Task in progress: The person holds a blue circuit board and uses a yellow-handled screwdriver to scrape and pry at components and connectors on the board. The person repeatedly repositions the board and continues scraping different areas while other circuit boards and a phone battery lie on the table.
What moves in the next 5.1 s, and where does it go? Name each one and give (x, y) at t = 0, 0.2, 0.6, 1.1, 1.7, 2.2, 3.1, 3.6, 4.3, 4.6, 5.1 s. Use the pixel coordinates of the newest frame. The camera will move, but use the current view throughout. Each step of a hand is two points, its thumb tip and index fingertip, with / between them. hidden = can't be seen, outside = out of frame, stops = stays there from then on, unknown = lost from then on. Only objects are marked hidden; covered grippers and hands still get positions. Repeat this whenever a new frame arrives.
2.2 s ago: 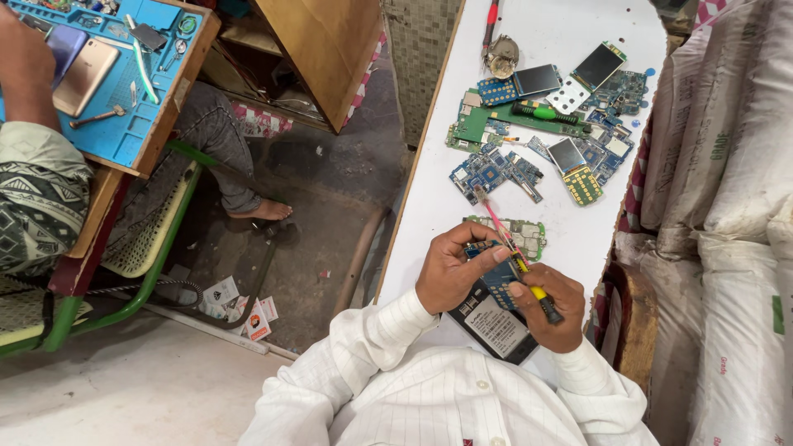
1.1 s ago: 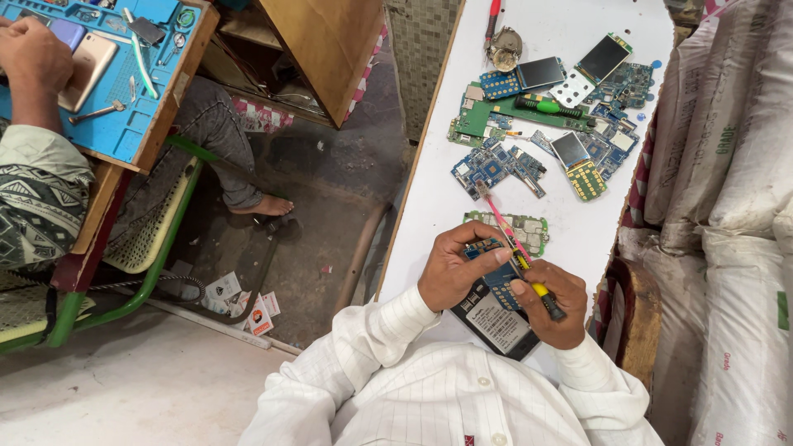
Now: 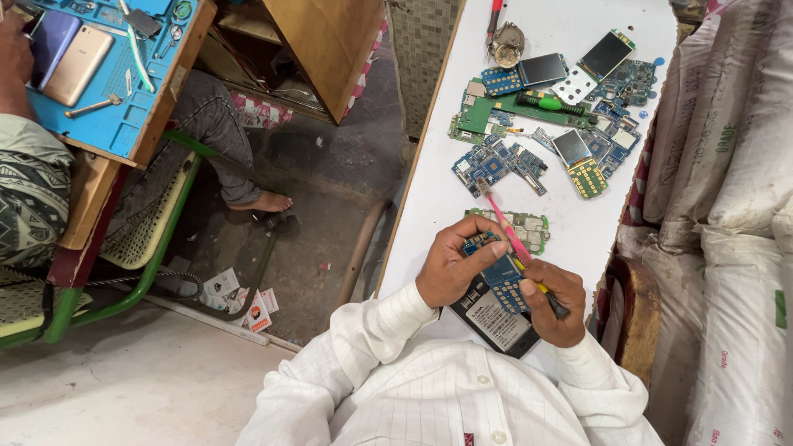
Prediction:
blue circuit board: (499, 273) (522, 265) (567, 217) (728, 219) outside outside outside outside outside outside outside
yellow-handled screwdriver: (537, 281) (557, 276) (602, 234) (762, 240) outside outside outside outside outside outside outside
left hand: (505, 247)/(507, 243) (526, 243)/(528, 231) (558, 193)/(553, 168) (721, 187)/(721, 162) outside outside outside outside outside outside outside
right hand: (526, 281)/(526, 285) (538, 274)/(538, 280) (584, 225)/(582, 235) (734, 230)/(719, 242) outside outside outside outside outside outside outside

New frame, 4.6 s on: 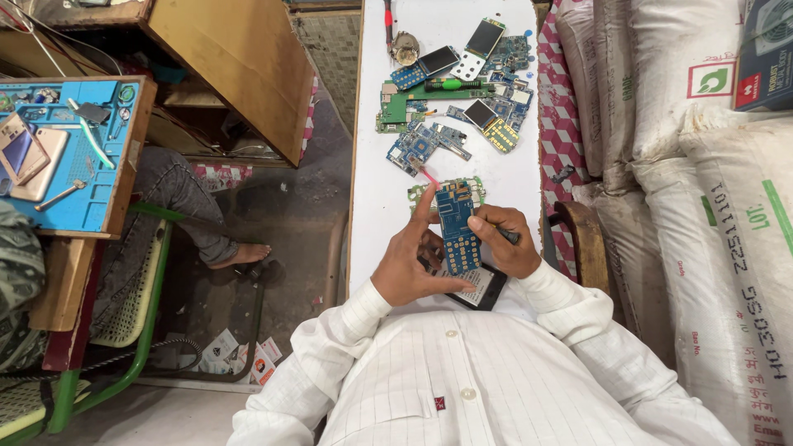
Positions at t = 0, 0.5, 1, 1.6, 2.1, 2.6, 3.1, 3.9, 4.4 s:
blue circuit board: (458, 227) (441, 218) (432, 212) (403, 196) (410, 200) stops
yellow-handled screwdriver: (491, 225) (473, 213) (463, 213) (442, 202) (436, 220) (433, 225) (437, 220) stops
left hand: (469, 289)/(427, 181) (454, 268)/(410, 172) (434, 238)/(405, 178) (405, 214)/(389, 183) (411, 223)/(394, 188) stops
right hand: (475, 221)/(479, 240) (457, 211)/(462, 229) (445, 209)/(452, 223) (443, 213)/(440, 183) (430, 219)/(420, 200) (428, 224)/(416, 205) (429, 217)/(419, 197) (428, 224)/(417, 204) (432, 221)/(424, 203)

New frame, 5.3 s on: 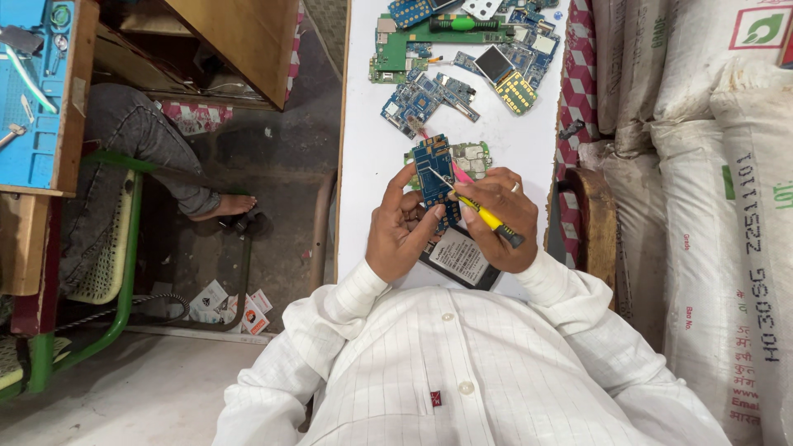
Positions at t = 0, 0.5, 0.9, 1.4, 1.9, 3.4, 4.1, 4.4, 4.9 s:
blue circuit board: (436, 178) (435, 194) (427, 191) (431, 190) (437, 193) (425, 211) (423, 194) (427, 199) (420, 198)
left hand: (438, 212)/(416, 161) (434, 206)/(424, 167) (427, 201)/(412, 165) (428, 208)/(410, 169) (433, 212)/(419, 173) (417, 213)/(431, 181) (423, 208)/(411, 163) (425, 220)/(418, 171) (421, 218)/(414, 169)
right hand: (466, 210)/(459, 188) (469, 210)/(463, 190) (476, 207)/(467, 195) (459, 209)/(461, 189) (464, 207)/(464, 199) (472, 207)/(459, 201) (472, 214)/(466, 198) (470, 221)/(465, 208) (460, 223)/(456, 208)

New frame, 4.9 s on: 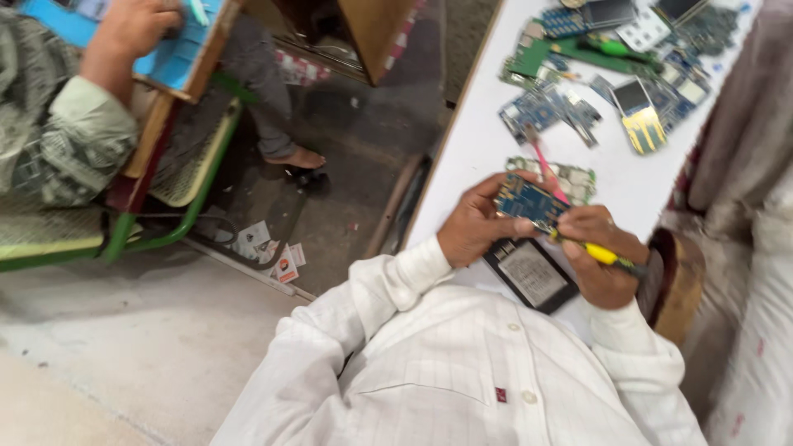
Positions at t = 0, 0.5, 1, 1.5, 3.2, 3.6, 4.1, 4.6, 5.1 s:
blue circuit board: (533, 206) (531, 202) (534, 215) (520, 222) (513, 210) (514, 206) (516, 205) (521, 196) (522, 208)
yellow-handled screwdriver: (589, 249) (583, 244) (589, 246) (600, 242) hidden hidden hidden (630, 241) (586, 240)
left hand: (529, 225)/(536, 175) (528, 220)/(540, 175) (530, 214)/(544, 178) (517, 179)/(552, 170) (508, 173)/(542, 164) (501, 172)/(534, 182) (499, 170)/(536, 181) (498, 168)/(537, 161) (500, 177)/(543, 178)
right hand: (566, 243)/(567, 227) (563, 241)/(564, 225) (568, 244)/(568, 228) (579, 236)/(584, 217) unknown

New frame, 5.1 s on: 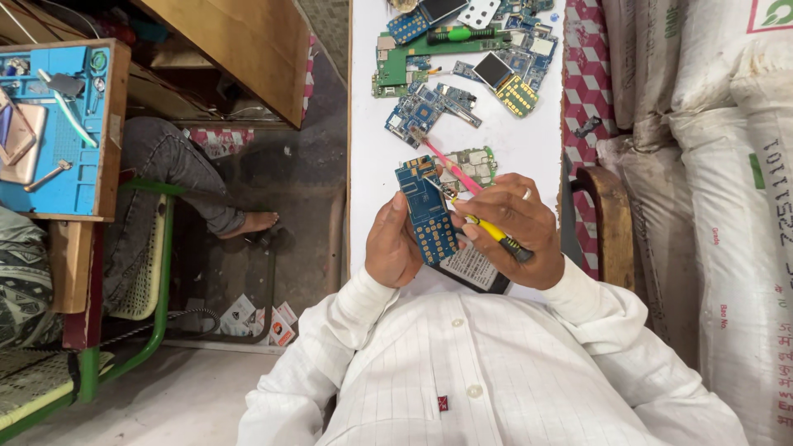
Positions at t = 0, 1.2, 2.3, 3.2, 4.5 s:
blue circuit board: (428, 211) (417, 200) (367, 182) (373, 186) (427, 196)
yellow-handled screwdriver: (482, 223) (517, 197) (575, 144) (573, 151) (479, 214)
left hand: (394, 193)/(437, 176) (386, 181)/(425, 172) (334, 167)/(371, 143) (341, 173)/(378, 148) (396, 185)/(437, 164)
right hand: (471, 230)/(463, 209) (500, 197)/(489, 181) (617, 158)/(580, 125) (611, 161)/(575, 128) (468, 217)/(455, 189)

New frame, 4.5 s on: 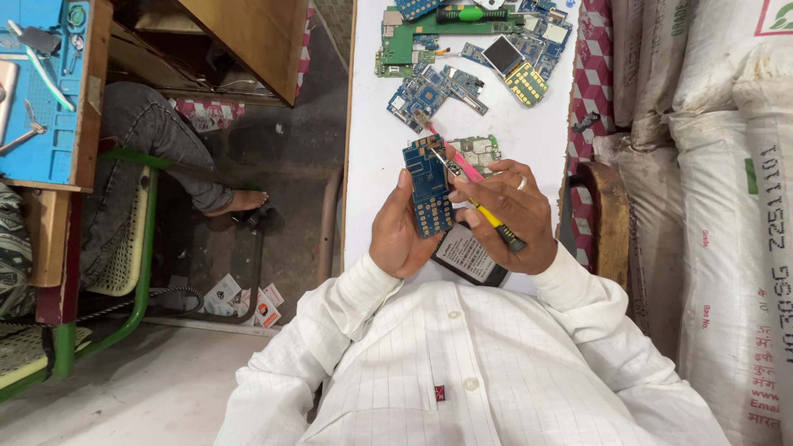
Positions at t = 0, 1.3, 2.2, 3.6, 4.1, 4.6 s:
blue circuit board: (429, 186) (407, 179) (411, 179) (394, 175) (402, 177) (404, 178)
yellow-handled screwdriver: (483, 208) (513, 180) (505, 182) (522, 166) (527, 159) (563, 133)
left hand: (398, 173)/(441, 153) (375, 158)/(425, 143) (379, 158)/(425, 165) (361, 157)/(404, 136) (372, 157)/(415, 139) (377, 160)/(417, 139)
right hand: (471, 211)/(460, 182) (502, 181)/(492, 153) (494, 182)/(484, 159) (536, 166)/(504, 154) (540, 164)/(512, 144) (589, 139)/(564, 114)

